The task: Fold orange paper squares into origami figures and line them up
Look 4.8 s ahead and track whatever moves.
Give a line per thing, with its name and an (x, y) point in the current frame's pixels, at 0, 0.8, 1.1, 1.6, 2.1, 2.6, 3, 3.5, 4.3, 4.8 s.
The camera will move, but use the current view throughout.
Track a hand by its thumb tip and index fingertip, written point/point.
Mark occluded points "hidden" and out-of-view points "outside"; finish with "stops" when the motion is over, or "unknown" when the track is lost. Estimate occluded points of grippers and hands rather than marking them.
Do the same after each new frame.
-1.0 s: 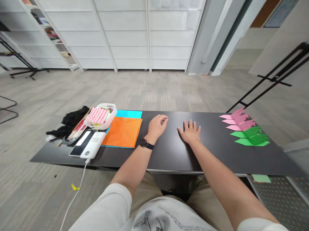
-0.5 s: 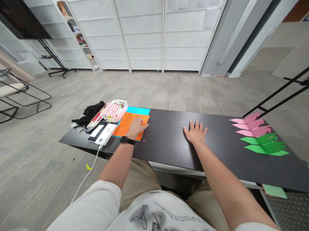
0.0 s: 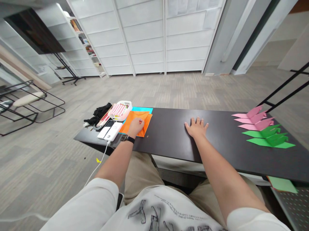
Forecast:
orange paper square: (137, 123) (149, 132) (148, 133) (146, 130) (173, 126) (179, 127) (182, 130) (182, 127) (184, 129) (184, 129)
left hand: (143, 121)/(142, 125) (157, 144)/(155, 142) (158, 145)/(155, 141) (155, 142)/(154, 145) (180, 142)/(177, 143) (185, 142)/(181, 142) (183, 143)/(180, 142) (180, 131)/(178, 127) (182, 131)/(181, 124) (188, 127)/(187, 121)
right hand: (186, 123)/(193, 118) (186, 123)/(193, 119) (186, 123)/(193, 119) (187, 123)/(193, 119) (188, 123)/(193, 119) (197, 120)/(192, 120) (192, 127)/(190, 123) (189, 134)/(194, 128) (187, 127)/(190, 121) (190, 128)/(191, 121)

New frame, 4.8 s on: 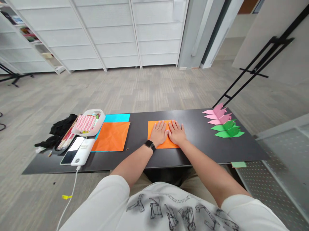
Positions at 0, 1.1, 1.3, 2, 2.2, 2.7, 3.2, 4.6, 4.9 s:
left hand: (167, 131)/(166, 124) (163, 136)/(163, 128) (162, 136)/(162, 128) (151, 134)/(150, 126) (162, 153)/(163, 142) (160, 146)/(160, 145) (159, 149)/(157, 143) (147, 140)/(145, 142) (148, 141)/(146, 143)
right hand: (169, 131)/(170, 123) (175, 127)/(180, 121) (168, 128)/(170, 120) (172, 133)/(174, 125) (172, 133)/(174, 126) (175, 141)/(173, 133) (178, 140)/(173, 138) stops

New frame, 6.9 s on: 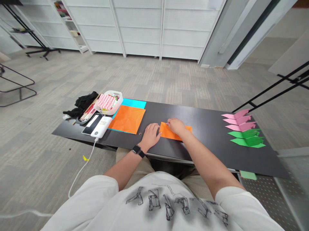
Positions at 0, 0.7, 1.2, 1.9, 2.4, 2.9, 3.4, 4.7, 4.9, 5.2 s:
left hand: (160, 133)/(161, 129) (164, 134)/(167, 129) (165, 135)/(167, 129) (165, 135)/(168, 129) (165, 135)/(168, 129) (172, 132)/(172, 125) (175, 134)/(174, 125) (176, 138)/(180, 129) (178, 139)/(177, 128) (167, 133)/(167, 124)
right hand: (167, 123)/(168, 124) (168, 123)/(169, 124) (168, 124)/(168, 123) (168, 133)/(169, 124) (190, 138)/(193, 130) (181, 137)/(180, 132) (178, 134)/(178, 126) (186, 134)/(185, 126) (186, 135)/(185, 126) (190, 134)/(190, 127)

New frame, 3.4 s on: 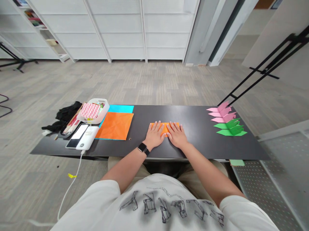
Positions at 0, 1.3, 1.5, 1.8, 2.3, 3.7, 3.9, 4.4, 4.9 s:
left hand: (165, 134)/(164, 125) (166, 138)/(169, 128) (169, 138)/(167, 128) (157, 134)/(157, 125) (157, 136)/(161, 130) (157, 136)/(162, 136) (159, 137)/(164, 136) (161, 136)/(161, 135) (161, 136)/(159, 136)
right hand: (168, 133)/(167, 125) (176, 133)/(174, 124) (175, 133)/(174, 125) (180, 132)/(179, 125) (176, 139)/(174, 130) (176, 137)/(171, 134) stops

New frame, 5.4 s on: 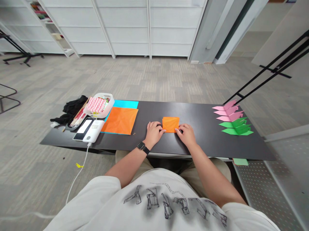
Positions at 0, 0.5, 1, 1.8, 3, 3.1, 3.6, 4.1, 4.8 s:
orange paper square: (170, 124) (168, 123) (168, 123) (164, 124) stops
left hand: (165, 131)/(163, 132) (164, 129)/(161, 132) (163, 130)/(160, 132) (163, 129)/(165, 125) (161, 126)/(163, 122) (161, 126)/(162, 123) (160, 124)/(162, 122) (161, 127)/(164, 123) (161, 127)/(166, 123)
right hand: (176, 129)/(177, 132) (174, 127)/(175, 129) (174, 127)/(175, 129) (170, 120)/(170, 121) (170, 124)/(168, 120) (169, 124)/(168, 120) (170, 124)/(168, 118) (170, 124)/(168, 118) (169, 126)/(166, 123)

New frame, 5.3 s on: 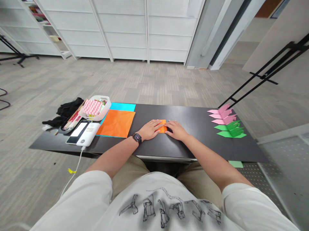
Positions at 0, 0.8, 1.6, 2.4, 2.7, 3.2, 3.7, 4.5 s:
orange paper square: (161, 126) (160, 126) (161, 125) (160, 124) (160, 124) (159, 123) (165, 110) (157, 113)
left hand: (159, 131)/(164, 125) (159, 131)/(163, 126) (158, 130)/(162, 125) (155, 117)/(155, 117) (155, 116)/(156, 117) (158, 116)/(159, 115) (160, 117)/(158, 113) (158, 120)/(159, 121)
right hand: (166, 132)/(163, 126) (166, 120)/(170, 113) (165, 128)/(164, 122) (165, 126)/(165, 121) (165, 127)/(165, 122) (164, 117)/(159, 111) (172, 110)/(172, 110) (167, 119)/(162, 118)

